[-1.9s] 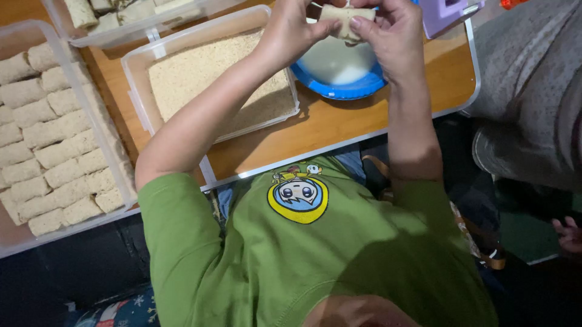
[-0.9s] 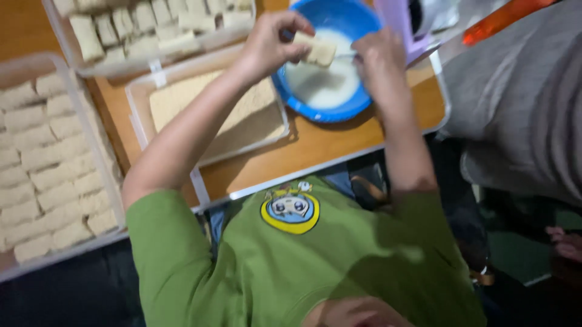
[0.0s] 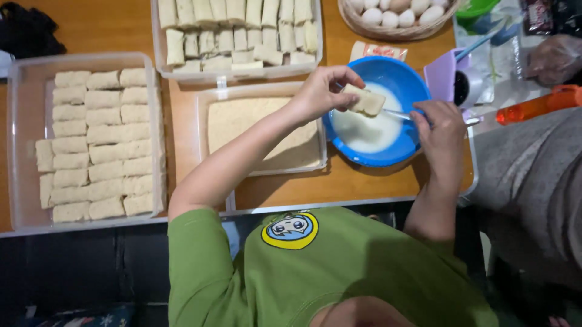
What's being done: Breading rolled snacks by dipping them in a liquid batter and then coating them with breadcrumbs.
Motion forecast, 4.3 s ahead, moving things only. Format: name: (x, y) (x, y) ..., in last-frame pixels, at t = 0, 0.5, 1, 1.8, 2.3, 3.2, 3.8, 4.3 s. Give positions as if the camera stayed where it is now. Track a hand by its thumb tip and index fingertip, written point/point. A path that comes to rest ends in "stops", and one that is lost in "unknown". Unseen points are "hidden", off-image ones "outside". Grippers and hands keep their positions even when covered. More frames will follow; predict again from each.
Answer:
pale rolled bread snack: (365, 100) (368, 103) (368, 103) (365, 99) (359, 102) (357, 107) (349, 104) (349, 104)
metal fork: (407, 116) (405, 117) (402, 113) (394, 108) (391, 108) (415, 103) (411, 106) (402, 125)
left hand: (358, 99)/(361, 89) (362, 100)/(366, 92) (361, 100)/(364, 92) (361, 97)/(363, 89) (356, 101)/(357, 91) (357, 101)/(362, 99) (356, 80)/(361, 75) (333, 73)/(343, 68)
right hand: (412, 114)/(416, 106) (410, 118)/(412, 108) (406, 114)/(406, 105) (397, 114)/(397, 107) (404, 111)/(397, 109) (434, 109)/(430, 110) (431, 112)/(427, 113) (411, 124)/(409, 124)

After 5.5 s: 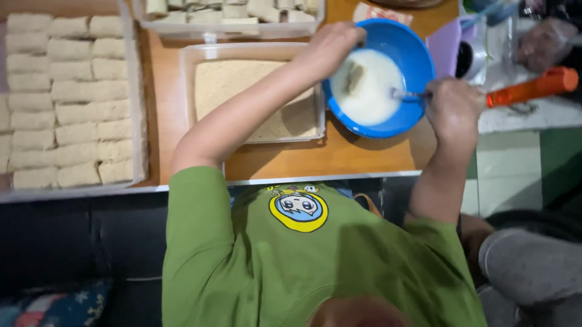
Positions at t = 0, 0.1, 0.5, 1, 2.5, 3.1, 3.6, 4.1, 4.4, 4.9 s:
pale rolled bread snack: (353, 78) (353, 78) (353, 78) (358, 76) (360, 98) (368, 77) (368, 82) (367, 84) (360, 88) (353, 96)
metal fork: (420, 95) (412, 98) (400, 89) (410, 85) (409, 90) (399, 99) (430, 83) (417, 86) (404, 90) (397, 96)
left hand: (356, 44)/(359, 43) (356, 44)/(359, 43) (360, 43)/(365, 39) (361, 48)/(373, 40) unknown
right hand: (431, 96)/(430, 97) (417, 102)/(418, 96) (408, 94)/(410, 92) (421, 90)/(421, 89) (426, 100)/(421, 99) (420, 105)/(416, 104) (448, 86)/(445, 85) (430, 87)/(427, 86) (415, 90)/(414, 91) (407, 97)/(407, 97)

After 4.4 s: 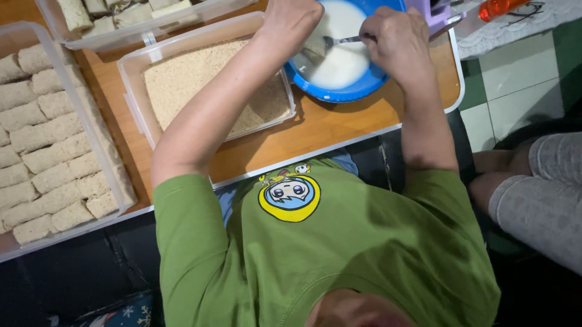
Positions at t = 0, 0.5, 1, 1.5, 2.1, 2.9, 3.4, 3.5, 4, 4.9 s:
pale rolled bread snack: (314, 49) (307, 61) (309, 69) (309, 72) (309, 69) (317, 74) (318, 79) (316, 69) (319, 69) (320, 65)
metal fork: (358, 39) (352, 49) (356, 58) (356, 64) (355, 60) (360, 67) (361, 70) (359, 63) (359, 66) (366, 61)
left hand: (306, 19)/(306, 19) (299, 23)/(304, 20) (301, 38)/(304, 33) (297, 57)/(303, 60) (300, 70)/(307, 61) (315, 64)/(309, 56) (310, 71)/(311, 62) (306, 72)/(309, 63) (309, 66)/(311, 58) (308, 64)/(316, 59)
right hand: (369, 36)/(368, 37) (363, 46)/(362, 47) (361, 57)/(364, 56) (361, 62)/(361, 58) (364, 60)/(363, 57) (368, 65)/(367, 61) (369, 67)/(368, 64) (368, 68)/(367, 65) (369, 65)/(367, 61) (376, 62)/(375, 56)

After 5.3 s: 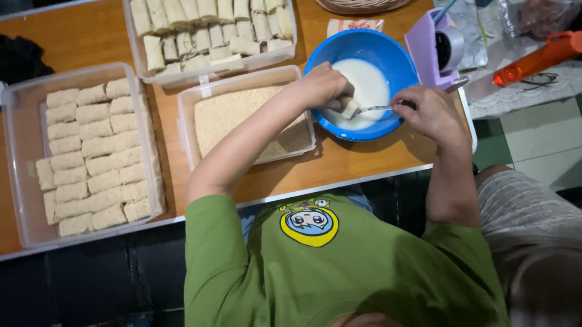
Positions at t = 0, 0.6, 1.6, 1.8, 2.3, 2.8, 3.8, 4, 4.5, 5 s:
pale rolled bread snack: (347, 107) (349, 101) (351, 101) (353, 100) (354, 99) (352, 88) (358, 82) (359, 80) (362, 76) (361, 74)
metal fork: (388, 107) (389, 104) (396, 100) (396, 99) (398, 93) (409, 106) (381, 92) (374, 92) stops
left hand: (336, 108)/(344, 100) (338, 104)/(347, 89) (348, 101)/(355, 94) (351, 98)/(356, 93) (353, 93)/(357, 94) (349, 81)/(354, 81) (354, 80)/(359, 73) (357, 80)/(362, 72) (358, 79)/(358, 65) (359, 77)/(355, 67)
right hand: (395, 108)/(393, 103) (396, 105)/(397, 99) (404, 98)/(400, 97) (406, 97)/(402, 95) (410, 86)/(406, 88) (423, 103)/(421, 99) (383, 90)/(386, 87) (384, 71)/(381, 67) (370, 76)/(369, 69) (370, 74)/(370, 63)

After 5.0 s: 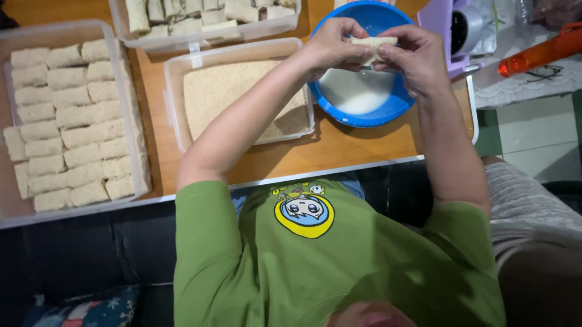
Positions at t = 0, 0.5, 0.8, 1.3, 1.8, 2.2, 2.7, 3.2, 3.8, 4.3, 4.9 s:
left hand: (370, 51)/(366, 40) (366, 54)/(365, 37) (370, 57)/(368, 36) (367, 52)/(367, 36) (367, 39)/(368, 40) (368, 46)/(373, 34) (360, 36)/(364, 37) (361, 40)/(361, 43) (356, 34)/(357, 41) (355, 36)/(357, 45) (360, 60)/(370, 34)
right hand: (383, 48)/(383, 36) (381, 47)/(377, 34) (381, 46)/(381, 31) (376, 51)/(377, 27) (385, 41)/(375, 35) (386, 42)/(379, 42) (383, 44)/(381, 36) (378, 46)/(377, 38) (370, 72)/(366, 35) (370, 60)/(369, 43) (384, 49)/(379, 41)

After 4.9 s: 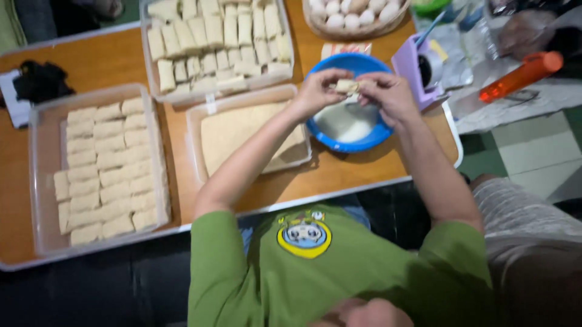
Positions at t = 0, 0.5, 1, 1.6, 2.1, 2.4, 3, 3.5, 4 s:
pale rolled bread snack: (346, 87) (349, 84) (355, 93) (352, 97) (351, 96) (352, 99) (352, 89) (347, 91) (344, 89)
left hand: (346, 97)/(353, 76) (345, 91)/(347, 81) (347, 91)/(348, 84) (346, 90)/(345, 85) (346, 89)/(345, 85) (345, 89)/(344, 87) (341, 80)/(341, 81) (335, 78)/(337, 81) (335, 73)/(337, 77)
right hand: (364, 86)/(360, 80) (363, 85)/(357, 85) (361, 88)/(354, 89) (361, 85)/(354, 88) (356, 85)/(353, 87) (354, 86)/(353, 89) (359, 95)/(357, 76) (351, 102)/(349, 79) (346, 99)/(345, 76)

